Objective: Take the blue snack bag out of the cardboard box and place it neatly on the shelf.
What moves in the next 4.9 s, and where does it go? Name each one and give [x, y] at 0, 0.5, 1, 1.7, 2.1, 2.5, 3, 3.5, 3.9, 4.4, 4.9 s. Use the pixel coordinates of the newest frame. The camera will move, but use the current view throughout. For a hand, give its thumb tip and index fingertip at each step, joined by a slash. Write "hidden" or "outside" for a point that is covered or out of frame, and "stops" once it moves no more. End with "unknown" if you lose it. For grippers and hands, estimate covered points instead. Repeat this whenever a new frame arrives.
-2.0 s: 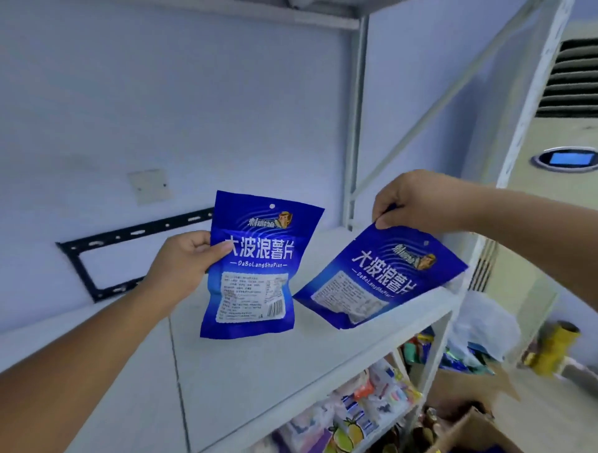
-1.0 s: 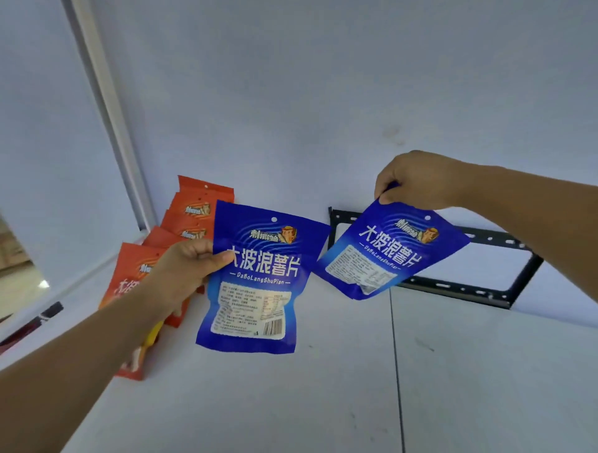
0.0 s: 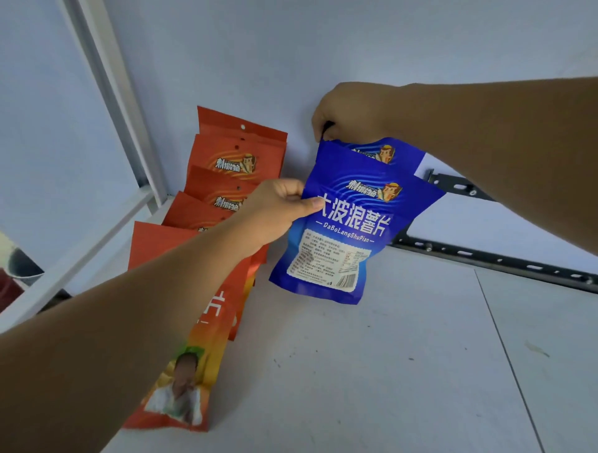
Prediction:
blue chip bag: [344, 224] [346, 203] [342, 205] [339, 217] stops
blue chip bag: [378, 157] [372, 138] stops
left hand: [320, 202]/[320, 199] [325, 180]/[322, 181] [325, 173]/[319, 171] [314, 158]/[300, 150] [388, 202]/[393, 196] outside unknown
right hand: [326, 132]/[322, 138] [343, 102]/[335, 97] [434, 115]/[425, 113] [500, 178]/[492, 171] [515, 233]/[508, 224] outside unknown

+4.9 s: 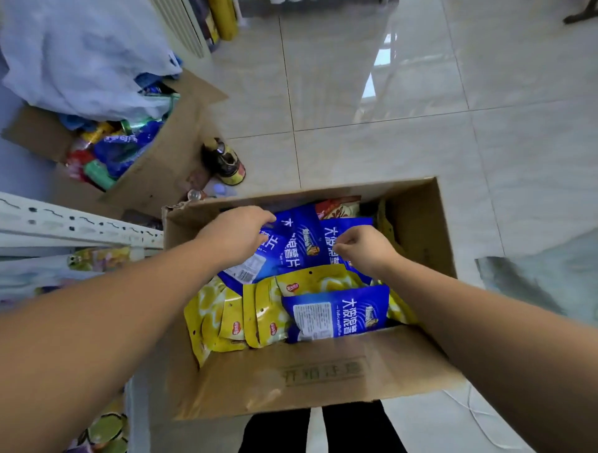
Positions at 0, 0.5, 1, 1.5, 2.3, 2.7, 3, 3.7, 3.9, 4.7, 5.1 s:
blue chip bag: [254, 259] [251, 257] [242, 256] outside hidden hidden hidden hidden hidden hidden hidden
blue chip bag: [297, 240] [295, 237] [300, 240] [278, 70] hidden hidden hidden hidden hidden hidden hidden
left hand: [265, 233]/[272, 214] [257, 229]/[257, 227] [247, 232]/[244, 227] unknown
right hand: [334, 244]/[337, 252] [310, 251]/[323, 256] [321, 246]/[330, 252] unknown

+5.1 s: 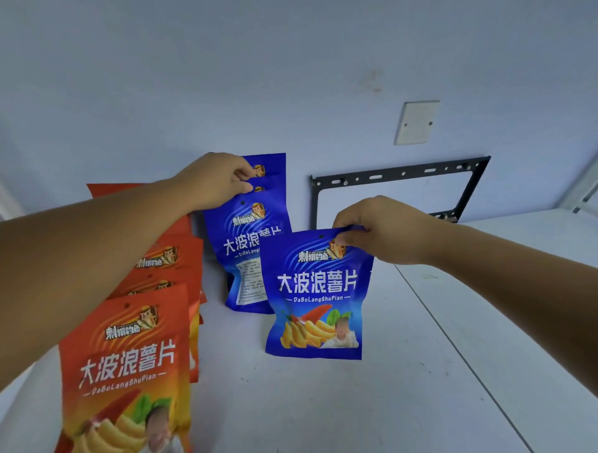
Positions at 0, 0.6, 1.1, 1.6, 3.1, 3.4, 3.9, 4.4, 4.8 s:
blue chip bag: [247, 248] [234, 207] stops
blue chip bag: [318, 292] [258, 273] [262, 285] stops
left hand: [248, 185]/[250, 174] [186, 190]/[188, 194] [214, 205]/[217, 207] [320, 217]/[320, 214] outside outside outside outside outside
right hand: [336, 237]/[339, 238] [265, 217]/[271, 214] [273, 216]/[274, 209] [357, 219]/[357, 219] unknown

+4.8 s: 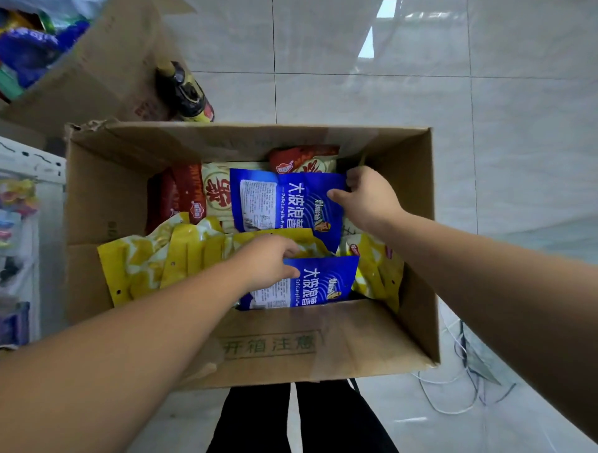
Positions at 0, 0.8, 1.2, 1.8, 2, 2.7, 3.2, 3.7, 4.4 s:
blue chip bag: [301, 283] [301, 285] [291, 272] [23, 135] hidden hidden hidden hidden hidden
blue chip bag: [288, 204] [271, 205] [271, 196] hidden hidden hidden hidden hidden hidden
left hand: [300, 272]/[298, 248] [293, 277]/[288, 277] [271, 277]/[270, 273] unknown
right hand: [330, 187]/[348, 172] [330, 205]/[313, 184] [290, 176]/[287, 169] unknown

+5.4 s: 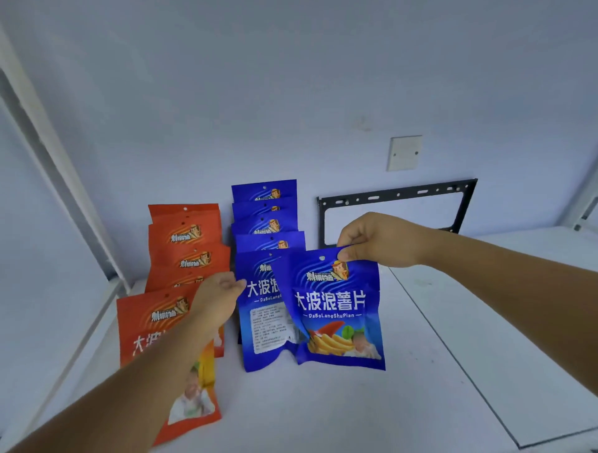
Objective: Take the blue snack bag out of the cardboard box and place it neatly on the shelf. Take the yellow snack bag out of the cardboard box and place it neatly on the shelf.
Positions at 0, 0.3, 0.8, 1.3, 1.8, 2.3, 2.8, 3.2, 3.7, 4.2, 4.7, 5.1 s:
blue chip bag: [269, 306] [267, 268] stops
blue chip bag: [335, 306] [296, 319] [274, 333] [276, 345] [285, 346] stops
left hand: [245, 278]/[242, 284] [224, 259]/[229, 261] [194, 275]/[199, 283] [196, 281]/[199, 289] [220, 281]/[223, 275] [323, 282]/[326, 274] [586, 374]/[580, 361] outside outside outside outside outside
right hand: [340, 256]/[344, 257] [298, 260]/[300, 264] [281, 270]/[283, 268] [278, 277]/[280, 273] [287, 270]/[290, 261] [366, 285]/[367, 277] outside outside outside outside outside outside

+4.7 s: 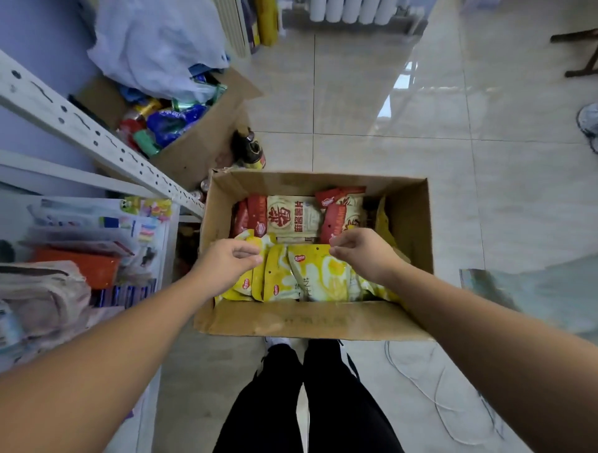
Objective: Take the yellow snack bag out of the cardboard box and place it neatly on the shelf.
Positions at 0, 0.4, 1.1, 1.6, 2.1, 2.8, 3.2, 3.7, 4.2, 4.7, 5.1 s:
yellow snack bag: [279, 275] [279, 275] [283, 272] [272, 261] [238, 230] hidden hidden hidden hidden hidden hidden
yellow snack bag: [320, 273] [320, 273] [319, 271] [311, 257] [334, 205] hidden hidden hidden hidden hidden hidden
left hand: [263, 257]/[262, 250] [274, 270]/[265, 258] [280, 274]/[270, 279] [273, 249]/[258, 259] [232, 220]/[204, 236] unknown
right hand: [329, 247]/[332, 246] [338, 250]/[342, 252] [332, 256]/[337, 261] [331, 243]/[345, 251] [359, 195]/[368, 210] unknown

